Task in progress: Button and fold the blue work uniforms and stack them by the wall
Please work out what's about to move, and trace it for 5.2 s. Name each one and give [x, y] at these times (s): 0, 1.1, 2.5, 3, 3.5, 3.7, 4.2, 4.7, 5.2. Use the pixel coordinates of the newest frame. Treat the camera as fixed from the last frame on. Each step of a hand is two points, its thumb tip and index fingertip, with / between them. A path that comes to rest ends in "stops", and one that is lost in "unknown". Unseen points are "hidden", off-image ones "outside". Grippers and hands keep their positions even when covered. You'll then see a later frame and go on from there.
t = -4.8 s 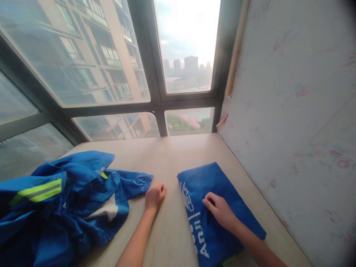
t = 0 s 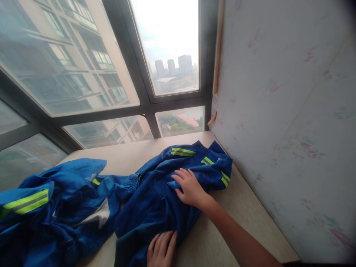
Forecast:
blue work jacket with reflective stripes: [170, 194] [179, 190] [180, 189] [180, 194] [175, 197] [174, 197] [182, 211] [172, 207] [171, 198]
right hand: [178, 190]/[173, 178] [200, 231]/[192, 221] [202, 231]/[193, 221] [194, 210]/[187, 206] [193, 168]/[194, 162] [198, 166]/[199, 159] [220, 202]/[219, 202] [230, 178]/[226, 173] [230, 177]/[233, 174]

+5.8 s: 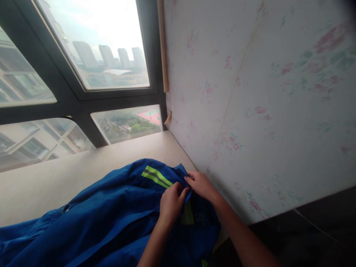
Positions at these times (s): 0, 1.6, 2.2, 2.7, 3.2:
blue work jacket with reflective stripes: [122, 219] [136, 230] [137, 238] [141, 236] [139, 240]
left hand: [187, 188]/[183, 194] outside outside outside outside
right hand: [185, 178]/[185, 183] [133, 220]/[128, 200] [145, 194]/[139, 194] [151, 231]/[147, 234] [153, 214]/[148, 217]

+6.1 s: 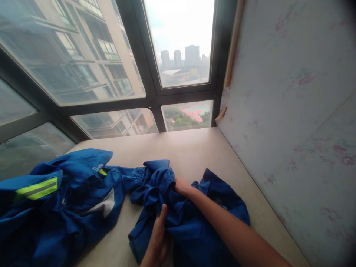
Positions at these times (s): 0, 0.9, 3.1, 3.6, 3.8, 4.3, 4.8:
blue work jacket with reflective stripes: [184, 215] [96, 189] [128, 179] stops
left hand: [164, 204]/[170, 198] [81, 180]/[70, 182] unknown

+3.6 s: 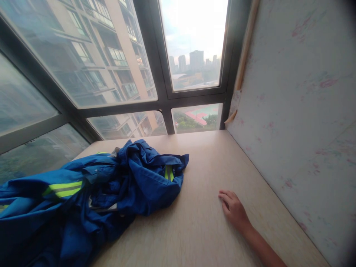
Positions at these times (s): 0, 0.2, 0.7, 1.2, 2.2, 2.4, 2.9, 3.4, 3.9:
blue work jacket with reflective stripes: [142, 178] [142, 178] [142, 178] [142, 178] [158, 182] [170, 184] [210, 184] [205, 188] [211, 179]
right hand: [224, 200]/[218, 197] [224, 200]/[218, 197] [224, 200]/[218, 197] [224, 200]/[218, 197] [223, 198]/[218, 195] [222, 199]/[218, 193] [233, 193]/[239, 184] [223, 187]/[222, 177] [222, 179]/[220, 173]

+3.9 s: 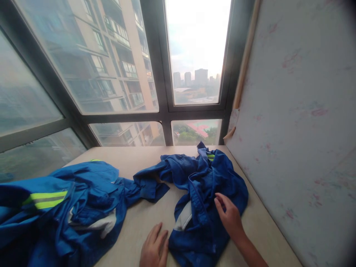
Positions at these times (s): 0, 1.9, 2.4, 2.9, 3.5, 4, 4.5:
blue work jacket with reflective stripes: [205, 200] [196, 219] [216, 218] [212, 221] [208, 205] [200, 192] [200, 199]
left hand: [168, 242]/[169, 232] [155, 243]/[149, 225] outside/[174, 250] [174, 206]/[172, 200] [192, 164]/[189, 160] [133, 181]/[132, 176] [149, 265]/[157, 244]
right hand: [217, 201]/[216, 194] [233, 223]/[227, 216] [304, 218]/[306, 203] [210, 248]/[202, 238] [203, 232]/[197, 224] [200, 205]/[196, 199] [223, 208]/[220, 202]

